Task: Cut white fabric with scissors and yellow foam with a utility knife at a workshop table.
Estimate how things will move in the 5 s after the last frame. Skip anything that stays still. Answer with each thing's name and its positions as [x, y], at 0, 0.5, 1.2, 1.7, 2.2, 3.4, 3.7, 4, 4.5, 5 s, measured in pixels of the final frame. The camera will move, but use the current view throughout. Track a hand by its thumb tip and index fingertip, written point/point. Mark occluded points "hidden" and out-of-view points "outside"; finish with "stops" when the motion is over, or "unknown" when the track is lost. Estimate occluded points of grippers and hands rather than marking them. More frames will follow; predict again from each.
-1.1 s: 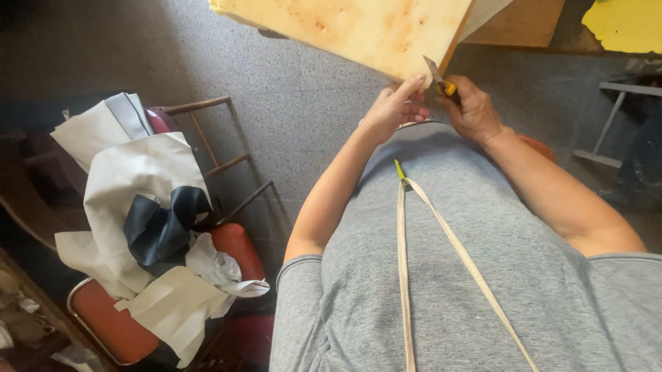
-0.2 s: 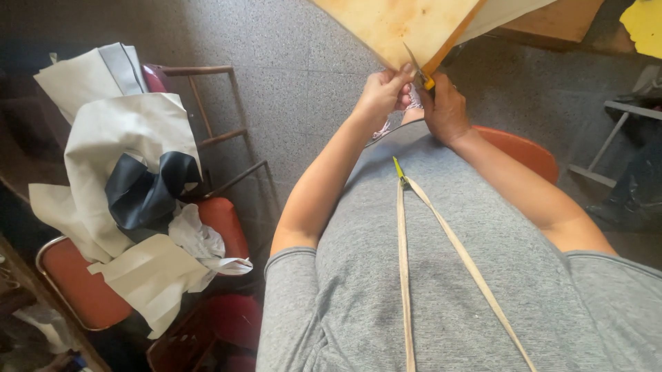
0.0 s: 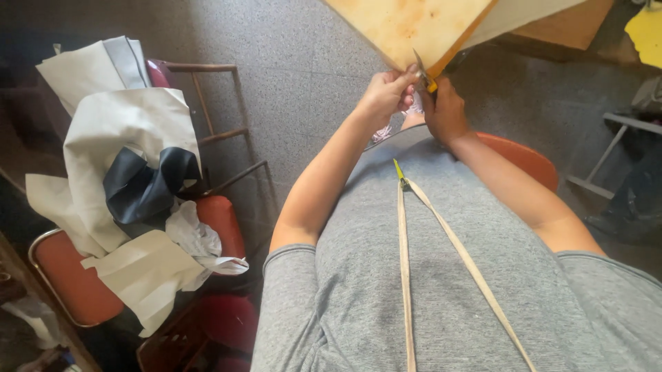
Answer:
yellow and black utility knife: [428, 82] [417, 84] [469, 125] [510, 87] [560, 56] [465, 96] [458, 96] [453, 91] [452, 91] [460, 90]
left hand: [417, 66]/[416, 81] [405, 69]/[407, 83] [421, 84]/[415, 94] [450, 88]/[450, 90] [503, 33]/[534, 33] [512, 75]/[517, 80] [516, 67]/[528, 70] [513, 62]/[500, 82] [493, 77]/[507, 69] [504, 84]/[507, 83]
right hand: [422, 90]/[432, 85] [408, 86]/[422, 82] [457, 122]/[468, 115] [481, 85]/[483, 85] [507, 39]/[524, 49] [454, 104]/[472, 102] [448, 100]/[465, 100] [447, 98]/[463, 96] [447, 92]/[462, 94] [456, 88]/[487, 86]

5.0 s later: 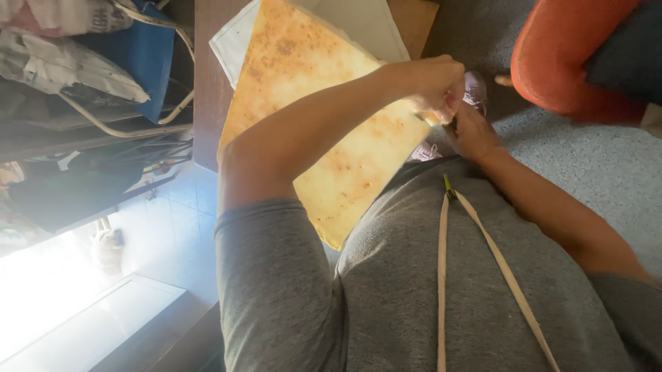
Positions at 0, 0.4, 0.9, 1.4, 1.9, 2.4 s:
yellow and black utility knife: [447, 123] [443, 123] [518, 85] [456, 100] [447, 107] [476, 86]
small yellow foam piece: hidden [428, 113] [436, 117] [439, 119] [442, 126] [454, 154]
left hand: [445, 120]/[444, 120] [443, 118]/[444, 115] [484, 136]/[485, 143] [443, 116]/[440, 120] [447, 124]/[445, 127] [468, 156]/[447, 151]
right hand: [445, 127]/[447, 100] [446, 126]/[447, 106] [502, 95]/[512, 84] [458, 112]/[452, 102] [450, 116]/[447, 108] [470, 104]/[473, 94]

